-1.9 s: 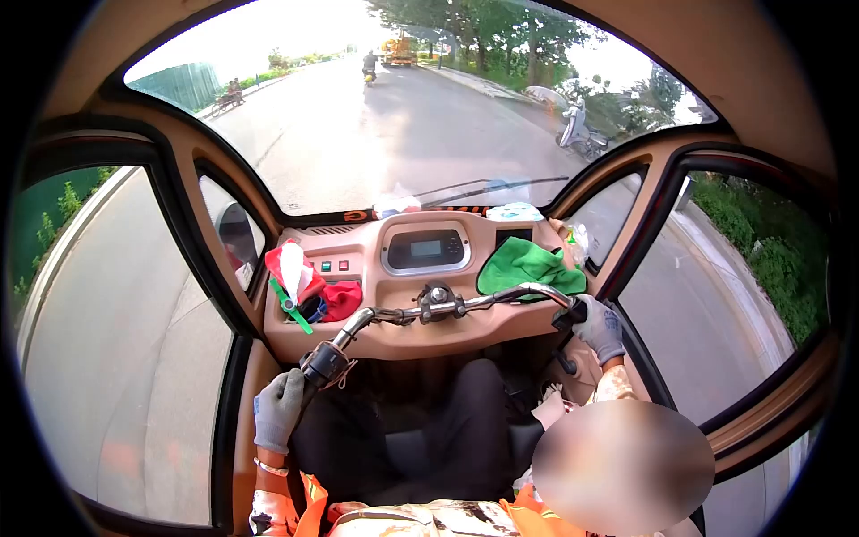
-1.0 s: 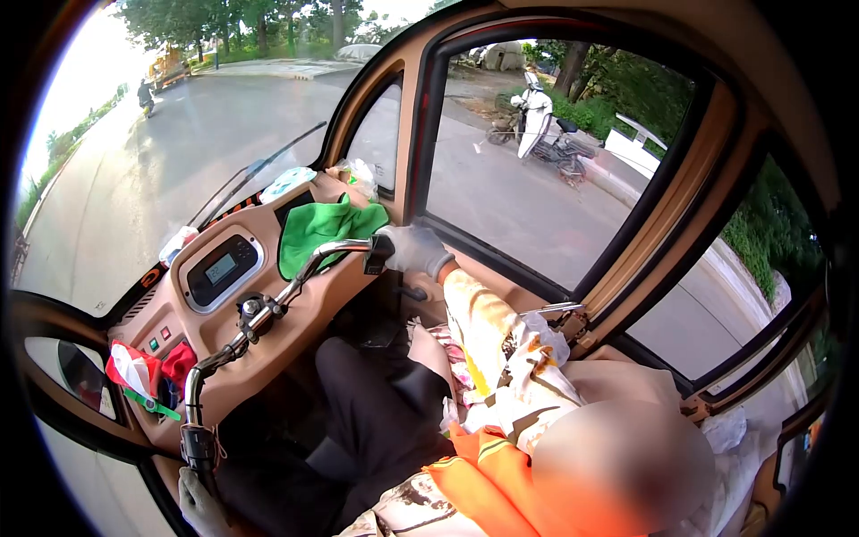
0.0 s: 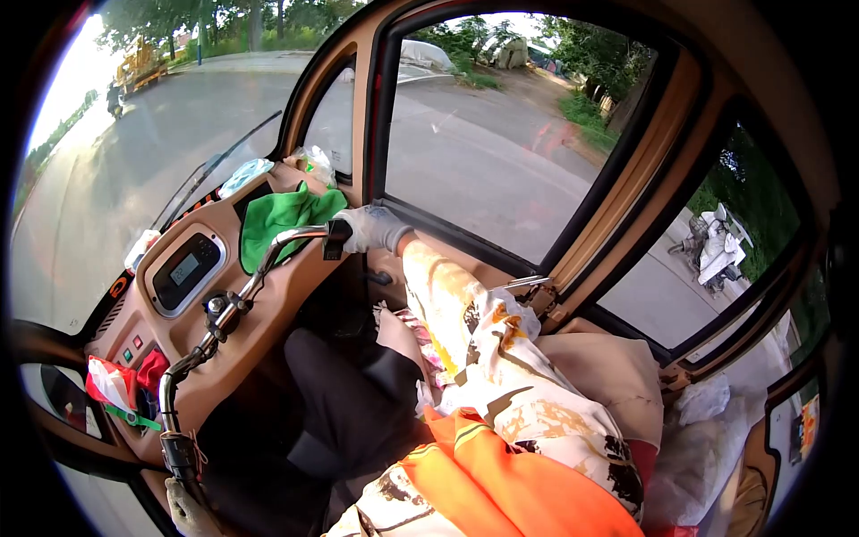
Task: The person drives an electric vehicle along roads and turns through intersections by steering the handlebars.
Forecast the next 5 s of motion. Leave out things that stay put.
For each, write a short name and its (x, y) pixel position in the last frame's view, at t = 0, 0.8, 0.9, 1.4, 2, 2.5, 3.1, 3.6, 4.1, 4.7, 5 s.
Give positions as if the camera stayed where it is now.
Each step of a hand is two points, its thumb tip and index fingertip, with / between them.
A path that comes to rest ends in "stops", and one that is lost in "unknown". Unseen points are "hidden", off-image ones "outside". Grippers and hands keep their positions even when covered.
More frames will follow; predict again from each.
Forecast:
chrome handlebar with black grips: (225, 318) (228, 316) (227, 317) (208, 324) (233, 315) (215, 319) (213, 326) (211, 329) (214, 328) stops
left hand: (166, 479)/(182, 478) (163, 479)/(173, 474) (166, 479)/(184, 479) (168, 480)/(181, 478) (166, 475)/(166, 468) (170, 480)/(178, 480) (174, 480)/(181, 481) (170, 478)/(181, 478) (170, 478)/(181, 478) (167, 475)/(187, 482) (169, 476)/(177, 478)
right hand: (344, 252)/(333, 225) (340, 244)/(337, 222) (343, 244)/(339, 221) (349, 242)/(335, 217) (338, 246)/(339, 226) (344, 242)/(334, 222) (352, 238)/(342, 213) (349, 236)/(340, 213) (350, 237)/(342, 216) (348, 241)/(341, 222) (348, 257)/(336, 243)

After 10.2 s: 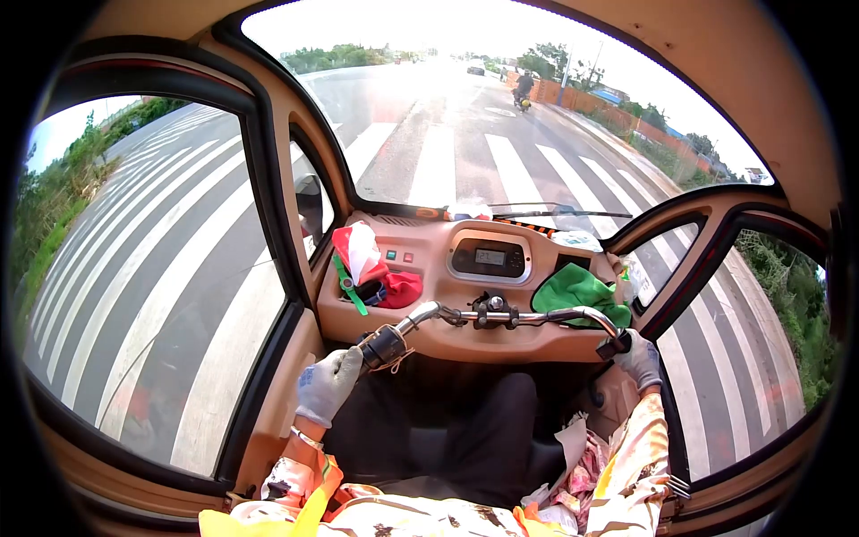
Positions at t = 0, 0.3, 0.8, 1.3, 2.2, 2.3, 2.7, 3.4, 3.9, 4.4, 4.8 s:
chrome handlebar with black grips: (495, 317) (496, 317) (496, 317) (497, 317) (497, 316) (496, 316) (520, 326) (513, 319) (503, 315) (505, 319) (510, 319)

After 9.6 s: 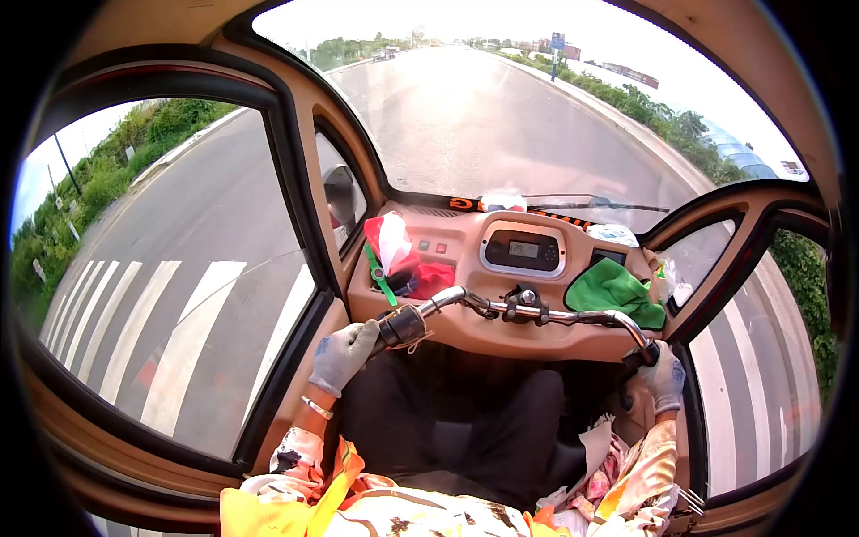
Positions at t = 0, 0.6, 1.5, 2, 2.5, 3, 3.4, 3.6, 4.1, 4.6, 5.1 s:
right hand: (643, 363)/(651, 346) (643, 363)/(654, 341) (645, 355)/(654, 336) (646, 354)/(654, 333) stops

